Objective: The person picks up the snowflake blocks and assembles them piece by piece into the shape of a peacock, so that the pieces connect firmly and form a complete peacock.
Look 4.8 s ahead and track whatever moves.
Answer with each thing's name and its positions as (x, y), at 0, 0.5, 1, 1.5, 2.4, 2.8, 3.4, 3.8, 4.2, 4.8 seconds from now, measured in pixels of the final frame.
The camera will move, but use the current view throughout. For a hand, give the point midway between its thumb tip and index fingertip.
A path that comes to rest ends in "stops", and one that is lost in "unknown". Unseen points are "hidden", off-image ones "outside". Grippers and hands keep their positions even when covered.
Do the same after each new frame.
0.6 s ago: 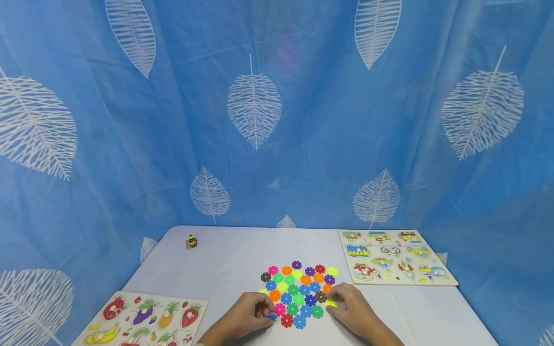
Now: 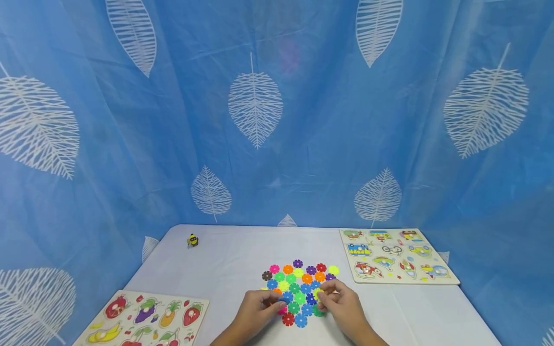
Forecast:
yellow snowflake block: (319, 293) (301, 301) (299, 304) (288, 290) (286, 290) (288, 293) (289, 295) (290, 302) (292, 307) hidden
light blue snowflake block: (301, 320) (301, 320) (301, 320) (301, 320) (304, 326) (308, 310) (310, 301) (307, 295) (301, 302) (300, 305)
left hand: (287, 304) (294, 308) (296, 312) (287, 296) (284, 294) (286, 296) (286, 298) (289, 299) (292, 306) (294, 309)
right hand: (320, 294) (302, 300) (301, 304) (305, 305) (304, 329) (308, 311) (310, 303) (309, 297) (304, 302) (303, 306)

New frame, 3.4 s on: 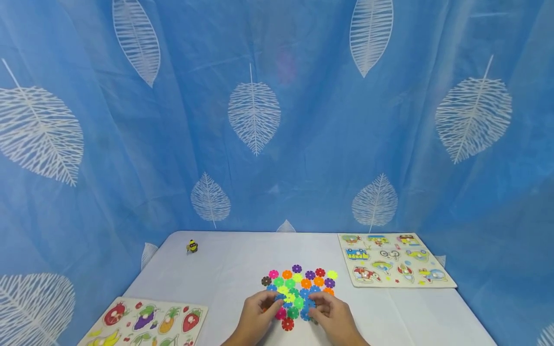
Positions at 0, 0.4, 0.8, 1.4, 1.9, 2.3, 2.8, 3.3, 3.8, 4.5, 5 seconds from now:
blue snowflake block: (280, 297) (284, 298) (288, 302) (289, 305) (290, 307) (290, 308) (284, 298) (276, 289) (278, 291) (287, 300) (287, 302)
yellow snowflake block: (288, 299) (290, 305) (292, 311) hidden hidden hidden (290, 304) (284, 294) (285, 299) (290, 309) (291, 312)
light blue snowflake block: (309, 305) (306, 298) (300, 306) (299, 308) (299, 311) (298, 312) (293, 295) (283, 287) (288, 293) (295, 305) (295, 308)
green snowflake block: (317, 314) (317, 314) (317, 314) (317, 314) (317, 314) (317, 314) (317, 314) (316, 314) (315, 307) (304, 302) (302, 305)
left hand: (286, 301) (289, 303) (291, 309) (294, 312) (294, 313) (295, 315) (289, 302) (278, 290) (280, 293) (289, 303) (292, 307)
right hand: (309, 306) (308, 300) (303, 305) (302, 309) (301, 310) (301, 312) (310, 298) (310, 320) (311, 310) (308, 302) (305, 306)

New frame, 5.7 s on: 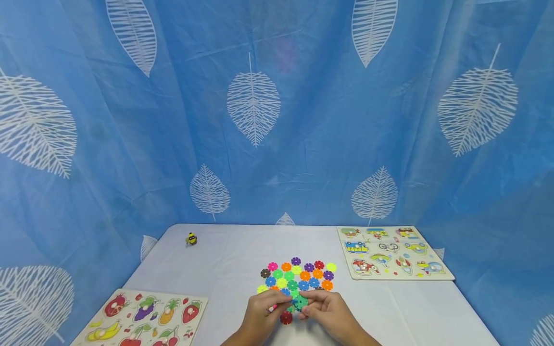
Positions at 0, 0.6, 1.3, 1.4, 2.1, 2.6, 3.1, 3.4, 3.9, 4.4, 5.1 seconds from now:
blue snowflake block: (289, 300) (275, 282) (276, 283) (277, 284) (288, 293) (289, 296) (287, 293) (285, 292) (284, 290) (276, 283) (279, 286)
green snowflake block: (300, 303) (284, 284) (286, 282) (287, 283) (294, 293) (294, 298) hidden hidden hidden (287, 283) (290, 286)
light blue snowflake block: (305, 308) (305, 308) (311, 310) (313, 307) (304, 295) (301, 299) (300, 303) (299, 305) (291, 289) (282, 278) (284, 280)
left hand: (295, 304) (278, 284) (280, 286) (280, 287) (291, 296) (294, 300) (294, 307) (294, 307) (287, 294) (280, 287) (283, 290)
right hand: (303, 303) (309, 301) (308, 313) (309, 310) (306, 297) (303, 300) (301, 307) (300, 307) (319, 286) (323, 295) (319, 304)

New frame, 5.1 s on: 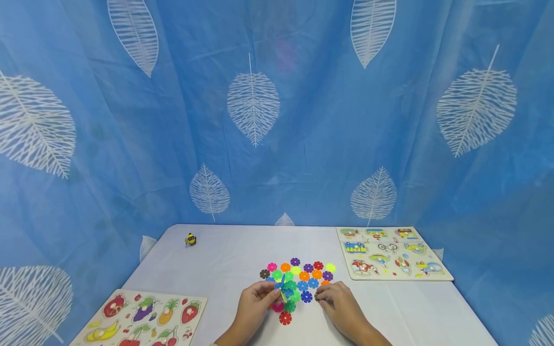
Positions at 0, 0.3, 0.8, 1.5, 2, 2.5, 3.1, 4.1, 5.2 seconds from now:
blue snowflake block: (278, 286) (279, 286) (283, 287) (285, 281) (290, 288) hidden hidden hidden hidden
yellow snowflake block: (283, 296) (284, 297) hidden hidden hidden hidden (280, 280) (282, 281) (291, 288)
light blue snowflake block: (283, 281) (284, 281) (289, 283) (290, 277) hidden hidden (275, 270) (276, 271) (279, 277)
brown snowflake block: (319, 296) (321, 301) (316, 288) (295, 274) (295, 282) (293, 286) (266, 269) (265, 271) hidden
orange snowflake block: (325, 284) (325, 284) (325, 284) (325, 284) (325, 284) (325, 284) (325, 284) (325, 282) (301, 289)
left hand: (282, 290) (283, 291) (286, 292) (289, 283) (292, 292) (291, 289) (274, 276) (276, 276) (285, 286)
right hand: (318, 304) (318, 306) (317, 290) (298, 273) (298, 283) (296, 286) (322, 277) (323, 284) (302, 289)

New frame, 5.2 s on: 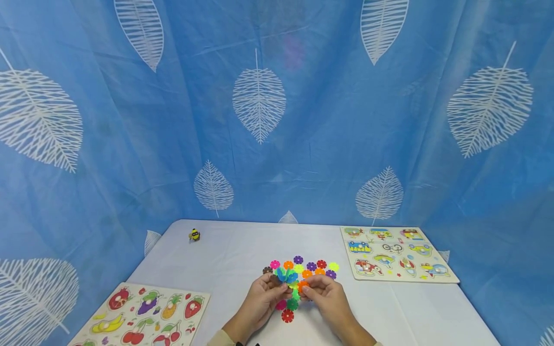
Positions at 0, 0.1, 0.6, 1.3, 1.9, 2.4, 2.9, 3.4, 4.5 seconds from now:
yellow snowflake block: (293, 286) (294, 287) (295, 294) (292, 286) (283, 280) (283, 282) hidden hidden hidden
light blue snowflake block: (281, 275) (281, 275) (279, 284) (279, 276) (270, 271) (271, 274) hidden hidden hidden
orange snowflake block: (304, 287) (303, 287) (303, 291) (300, 285) (289, 277) (290, 283) (297, 294) (300, 297) (299, 300)
dark blue snowflake block: hidden hidden hidden hidden (310, 297) (315, 292) (309, 282) (305, 286) (303, 290)
left hand: (288, 284) (288, 285) (294, 291) (289, 286) (277, 276) (282, 275) (291, 287) (297, 290) (297, 294)
right hand: (305, 288) (305, 288) (305, 291) (304, 289) (303, 302) (309, 295) (312, 281) (308, 286) (307, 291)

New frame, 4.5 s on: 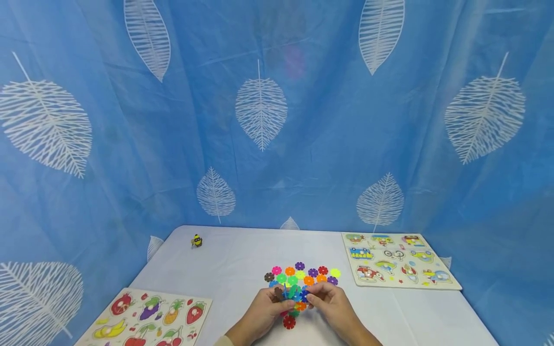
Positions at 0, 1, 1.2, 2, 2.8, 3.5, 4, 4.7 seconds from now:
orange snowflake block: (300, 306) (301, 303) (297, 295) (289, 288) (289, 299) (292, 309) (293, 311) (291, 303)
dark blue snowflake block: (305, 295) (303, 293) (299, 284) (291, 276) (296, 288) (304, 299) (304, 302) (300, 292)
light green snowflake block: (300, 301) (300, 301) (300, 301) (302, 301) (316, 288) (310, 287) (304, 292) (299, 281)
left hand: (298, 299) (299, 298) (293, 292) (286, 282) (289, 285) (297, 293) (298, 296) (293, 287)
right hand: (308, 296) (307, 292) (312, 283) (302, 312) (315, 288) (312, 285) (309, 290) (315, 281)

